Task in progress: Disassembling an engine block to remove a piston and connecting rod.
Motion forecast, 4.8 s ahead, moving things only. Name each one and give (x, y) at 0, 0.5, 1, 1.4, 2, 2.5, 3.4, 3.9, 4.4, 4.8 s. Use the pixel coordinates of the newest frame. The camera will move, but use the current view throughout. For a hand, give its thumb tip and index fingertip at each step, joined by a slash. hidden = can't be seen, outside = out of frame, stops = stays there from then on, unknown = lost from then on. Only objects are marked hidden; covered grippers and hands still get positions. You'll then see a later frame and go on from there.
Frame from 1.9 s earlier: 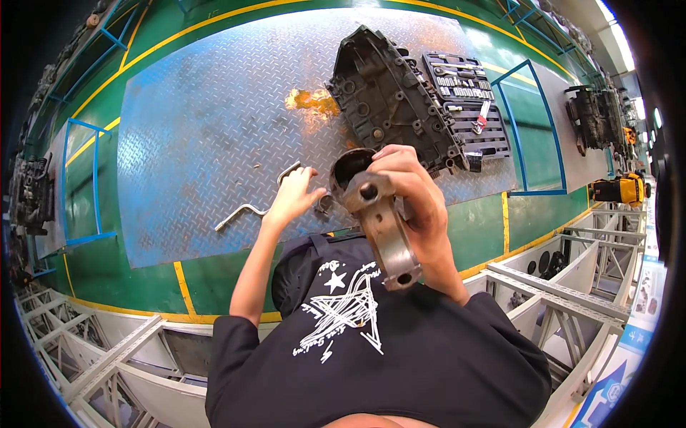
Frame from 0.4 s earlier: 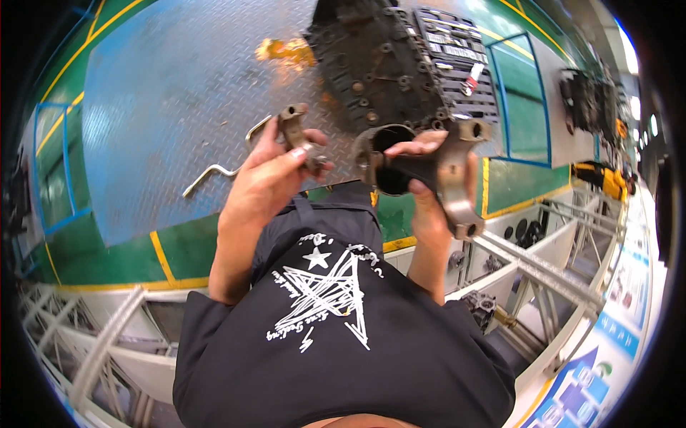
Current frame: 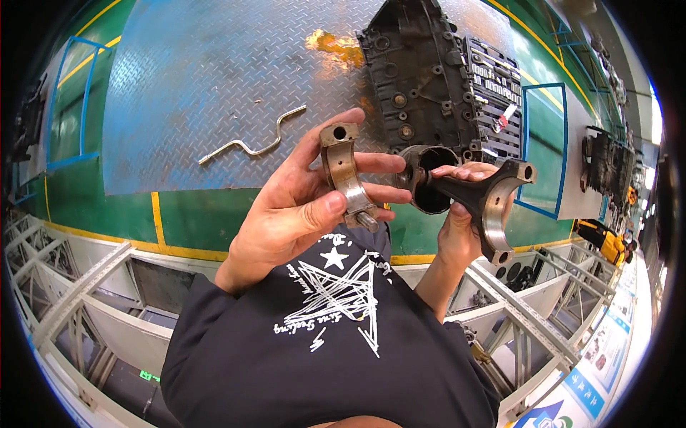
piston with connecting rod: (463, 190) (452, 193) (442, 196) (436, 201) (420, 206) (413, 208) (412, 207) (416, 195) (412, 207) (421, 226)
connecting rod cap with bolt: (343, 177) (295, 188) (281, 209) (274, 218) (310, 208) (317, 214) (296, 286) (279, 266) (315, 170) (304, 163)
left hand: (347, 187)/(358, 112) (335, 193)/(338, 105) (331, 211)/(337, 116) (320, 217)/(323, 110) (308, 201)/(311, 124) (323, 196)/(317, 123) (346, 206)/(354, 101) (336, 181)/(343, 75) (312, 152)/(324, 113) (296, 152)/(316, 135)
right hand: (456, 204)/(475, 174) (447, 206)/(469, 175) (435, 212)/(460, 178) (419, 213)/(448, 178) (398, 212)/(428, 186) (392, 216)/(422, 190) (394, 210)/(424, 183) (393, 199)/(423, 173) (400, 204)/(417, 184) (405, 222)/(426, 206)

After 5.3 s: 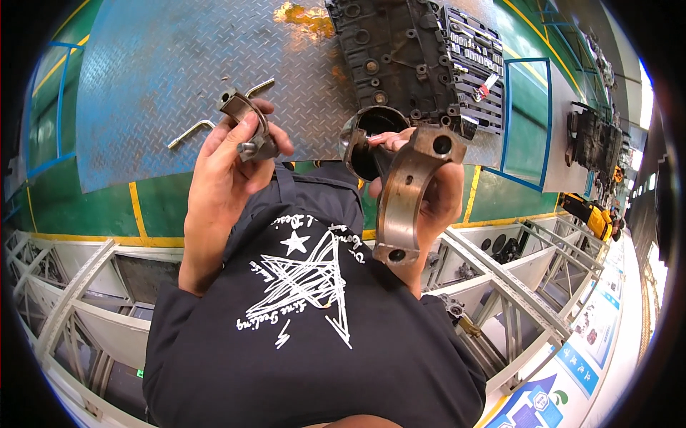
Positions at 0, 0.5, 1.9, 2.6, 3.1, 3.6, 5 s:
piston with connecting rod: (390, 167) (404, 167) (446, 387) (432, 412) (432, 418) (429, 419) outside
connecting rod cap with bolt: (249, 124) (280, 100) (488, 410) outside outside outside outside
left hand: (246, 113)/(270, 104) (280, 84)/(305, 63) (472, 420)/(492, 402) outside/(468, 422) (498, 422)/outside outside outside
right hand: (376, 169)/(400, 142) (387, 179)/(425, 146) (450, 399)/(456, 373) (430, 423)/(443, 401) outside/(442, 407) outside/(439, 409) outside/(425, 418)

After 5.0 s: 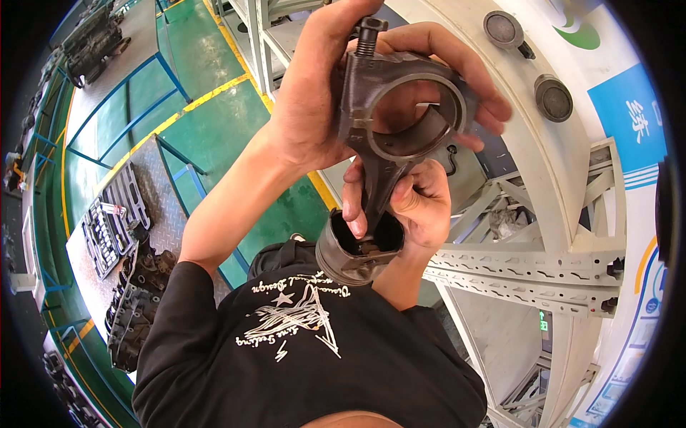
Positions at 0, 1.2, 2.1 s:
piston with connecting rod: (375, 199) (391, 198) outside
connecting rod cap with bolt: (416, 70) (431, 99) hidden
left hand: outside/(481, 70) (418, 15)/(468, 87) outside
right hand: (422, 183)/(348, 176) (429, 180)/(374, 184) (404, 124)/(387, 110)

